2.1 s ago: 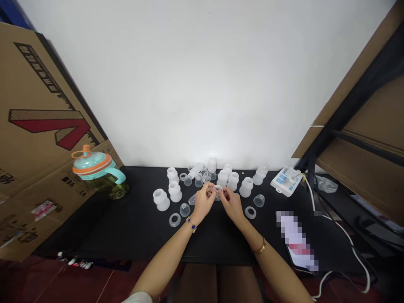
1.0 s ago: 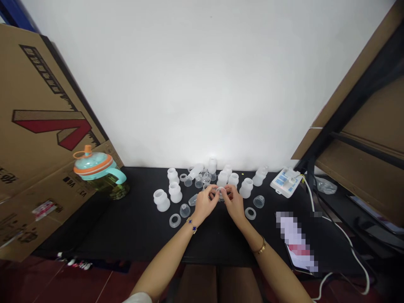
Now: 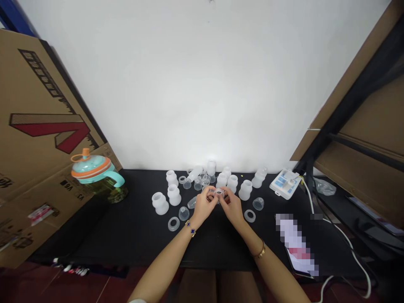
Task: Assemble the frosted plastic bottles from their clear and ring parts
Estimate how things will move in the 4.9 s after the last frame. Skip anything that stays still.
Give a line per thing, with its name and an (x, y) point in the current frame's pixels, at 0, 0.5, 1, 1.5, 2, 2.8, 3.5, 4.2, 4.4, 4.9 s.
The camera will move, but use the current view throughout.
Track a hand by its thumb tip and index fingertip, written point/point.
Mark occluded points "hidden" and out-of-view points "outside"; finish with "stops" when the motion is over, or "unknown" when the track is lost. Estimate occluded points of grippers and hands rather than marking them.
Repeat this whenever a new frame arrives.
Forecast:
right hand: (220, 195)/(219, 190) (219, 195)/(218, 190) (219, 195)/(219, 190) (220, 195)/(219, 190) (219, 195)/(218, 191) (220, 195)/(217, 193) (221, 194)/(217, 192) (219, 194)/(216, 193) (219, 194)/(216, 193) (224, 191)/(223, 184)

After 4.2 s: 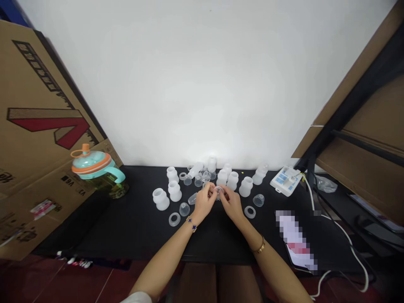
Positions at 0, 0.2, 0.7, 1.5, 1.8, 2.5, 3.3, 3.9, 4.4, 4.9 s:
left hand: (217, 189)/(217, 191) (217, 190)/(217, 191) (216, 188)/(216, 186) (216, 186)/(216, 185) (221, 190)/(222, 188) (214, 183)/(215, 189) (217, 188)/(219, 187) (218, 188)/(221, 188) (220, 191)/(221, 187) (216, 186)/(217, 182)
right hand: (220, 190)/(216, 189) (220, 190)/(217, 189) (224, 187)/(224, 180) (221, 189)/(221, 186) (222, 188)/(221, 188) (216, 194)/(216, 187) (220, 190)/(222, 187) (220, 190)/(221, 190) (222, 189)/(224, 188) (218, 192)/(218, 188)

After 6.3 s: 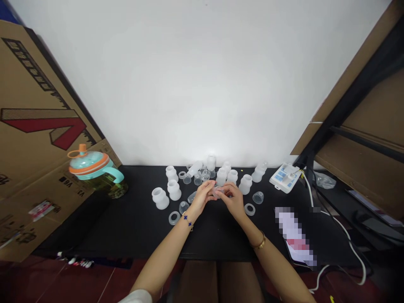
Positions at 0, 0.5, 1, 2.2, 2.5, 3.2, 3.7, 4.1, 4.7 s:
frosted ring with clear nipple: (218, 192) (219, 190) (219, 188) (219, 187) (220, 187) (221, 186) (219, 185) (218, 184) (216, 183)
left hand: (215, 182)/(217, 183) (217, 186)/(217, 184) (217, 186)/(216, 182) (222, 193)/(219, 181) (224, 195)/(221, 183) (223, 189)/(220, 187) (216, 183)/(219, 186) (214, 182)/(219, 186) (214, 181)/(218, 185)
right hand: (217, 191)/(219, 192) (219, 189)/(220, 187) (219, 189)/(220, 185) (223, 188)/(221, 179) (224, 189)/(223, 178) (225, 188)/(223, 180) (223, 188)/(221, 182) (222, 187)/(222, 182) (244, 175)/(252, 169)

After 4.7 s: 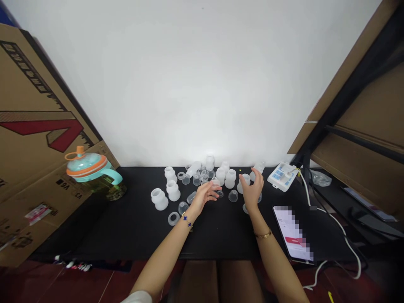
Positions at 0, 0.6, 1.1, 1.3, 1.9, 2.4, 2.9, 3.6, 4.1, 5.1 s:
frosted plastic bottle: (244, 183) (244, 183) (248, 181) (242, 184) (222, 197) stops
left hand: (212, 181)/(217, 185) (211, 181)/(215, 185) (209, 180)/(212, 183) (210, 180)/(212, 182) (210, 180)/(211, 177) (209, 180)/(212, 178) (213, 184)/(213, 180) (216, 186)/(216, 181) (217, 186)/(216, 182) (219, 188)/(217, 183)
right hand: (242, 174)/(250, 168) (241, 176)/(245, 174) (244, 176)/(249, 173) (238, 180)/(241, 176) (216, 189)/(216, 187) (212, 192)/(215, 188) (211, 196)/(214, 187) (211, 196)/(214, 185) stops

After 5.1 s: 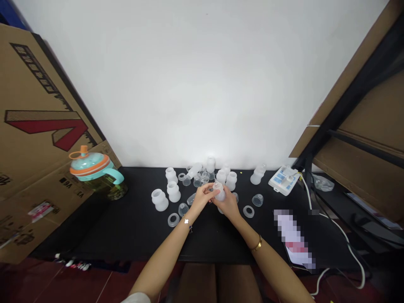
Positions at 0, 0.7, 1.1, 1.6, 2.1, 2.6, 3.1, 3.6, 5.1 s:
frosted ring with clear nipple: (218, 186) (218, 187) (218, 186) (210, 181) stops
frosted plastic bottle: (220, 197) (220, 197) (220, 196) (217, 191) (216, 190) (216, 191) stops
left hand: (220, 191)/(218, 185) (221, 193)/(219, 186) (221, 193)/(218, 185) (214, 186)/(212, 179) (212, 185)/(210, 178) (210, 182)/(209, 178) stops
right hand: (213, 197)/(217, 185) (213, 196)/(216, 185) (214, 196)/(216, 184) (212, 196)/(217, 184) (211, 196)/(215, 187) (212, 196)/(215, 187) (212, 197)/(216, 189) (212, 196)/(215, 191) (210, 198)/(211, 192)

